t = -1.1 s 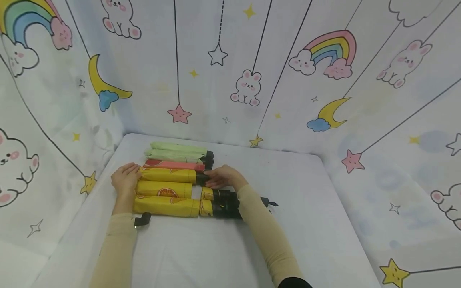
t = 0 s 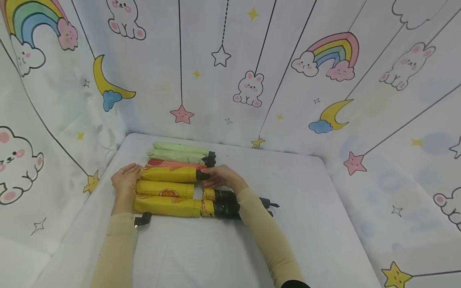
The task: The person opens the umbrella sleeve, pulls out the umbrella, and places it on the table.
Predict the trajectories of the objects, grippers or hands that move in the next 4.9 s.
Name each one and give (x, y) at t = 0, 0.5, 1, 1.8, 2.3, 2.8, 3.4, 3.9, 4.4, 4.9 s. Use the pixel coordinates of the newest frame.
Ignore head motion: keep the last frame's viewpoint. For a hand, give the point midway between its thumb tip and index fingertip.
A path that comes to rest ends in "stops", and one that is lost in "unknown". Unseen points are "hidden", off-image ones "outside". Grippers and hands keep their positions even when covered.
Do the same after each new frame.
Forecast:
black and yellow folding umbrella: (202, 174) (203, 174) (202, 173) (205, 172) (206, 172) (207, 172) (209, 172) (210, 173) (212, 174) (214, 175)
right hand: (203, 173) (202, 170) (202, 172) (209, 170) (212, 171) (215, 172) (218, 172) (221, 173) (225, 174) (228, 175)

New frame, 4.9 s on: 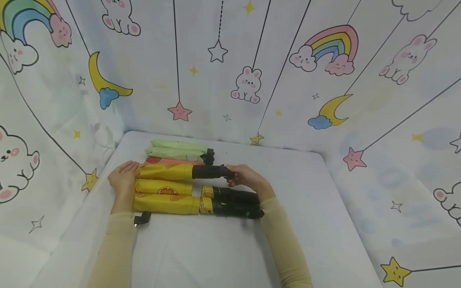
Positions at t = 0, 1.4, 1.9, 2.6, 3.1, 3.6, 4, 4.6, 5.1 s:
black and yellow folding umbrella: (212, 172) (215, 174) (222, 176) (230, 177) (237, 178) (241, 183) (238, 184) (236, 186) (238, 189)
right hand: (226, 172) (239, 175) (246, 177) (255, 179) (261, 180) (264, 182) (265, 182) (267, 184) (267, 187)

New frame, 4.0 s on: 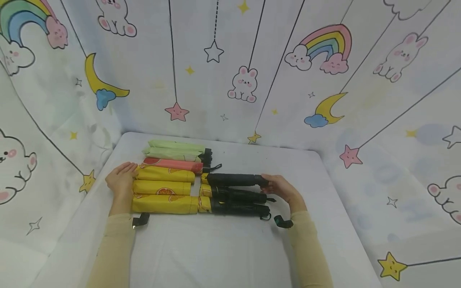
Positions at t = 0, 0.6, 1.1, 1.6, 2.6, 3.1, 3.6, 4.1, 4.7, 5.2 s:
black and yellow folding umbrella: (233, 180) (230, 183) (233, 185) (223, 184) stops
left hand: (132, 167) (132, 166) (133, 166) (130, 164) (136, 155) (139, 155) stops
right hand: (262, 180) (264, 182) (264, 186) (268, 177) (239, 165) (224, 164) (214, 166) (209, 170) (208, 168) (206, 167)

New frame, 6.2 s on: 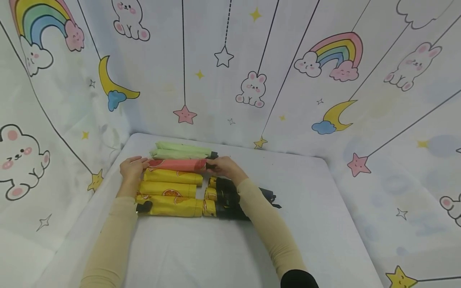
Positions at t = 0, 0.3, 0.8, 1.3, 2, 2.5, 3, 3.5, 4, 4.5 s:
black and red folding umbrella: (210, 166) (210, 166) (210, 164) (211, 164) (213, 164) (215, 163) (217, 163) (218, 163) (220, 163) (222, 163)
right hand: (207, 162) (208, 162) (210, 163) (215, 163) (219, 162) (223, 162) (227, 161) (231, 162) (233, 162) (239, 162)

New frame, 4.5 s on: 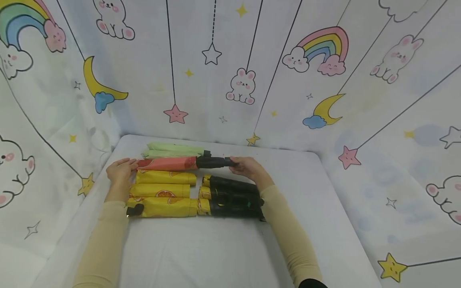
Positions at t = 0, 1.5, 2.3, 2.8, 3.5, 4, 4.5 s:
black and red folding umbrella: (215, 162) (219, 162) (225, 164) (226, 167) (232, 169) (236, 173) (232, 175)
right hand: (231, 160) (243, 161) (249, 164) (253, 167) (259, 169) (262, 171) (264, 175)

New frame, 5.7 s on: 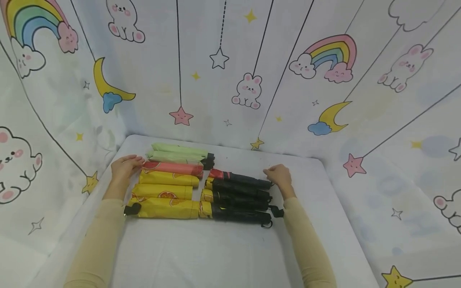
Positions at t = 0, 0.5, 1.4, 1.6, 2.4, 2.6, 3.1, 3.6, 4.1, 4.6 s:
left hand: (140, 158) (137, 154) (144, 148) stops
right hand: (268, 173) (255, 166) (231, 161) (226, 162) (212, 166) (213, 166) (213, 164) (209, 164) (209, 159) (210, 158)

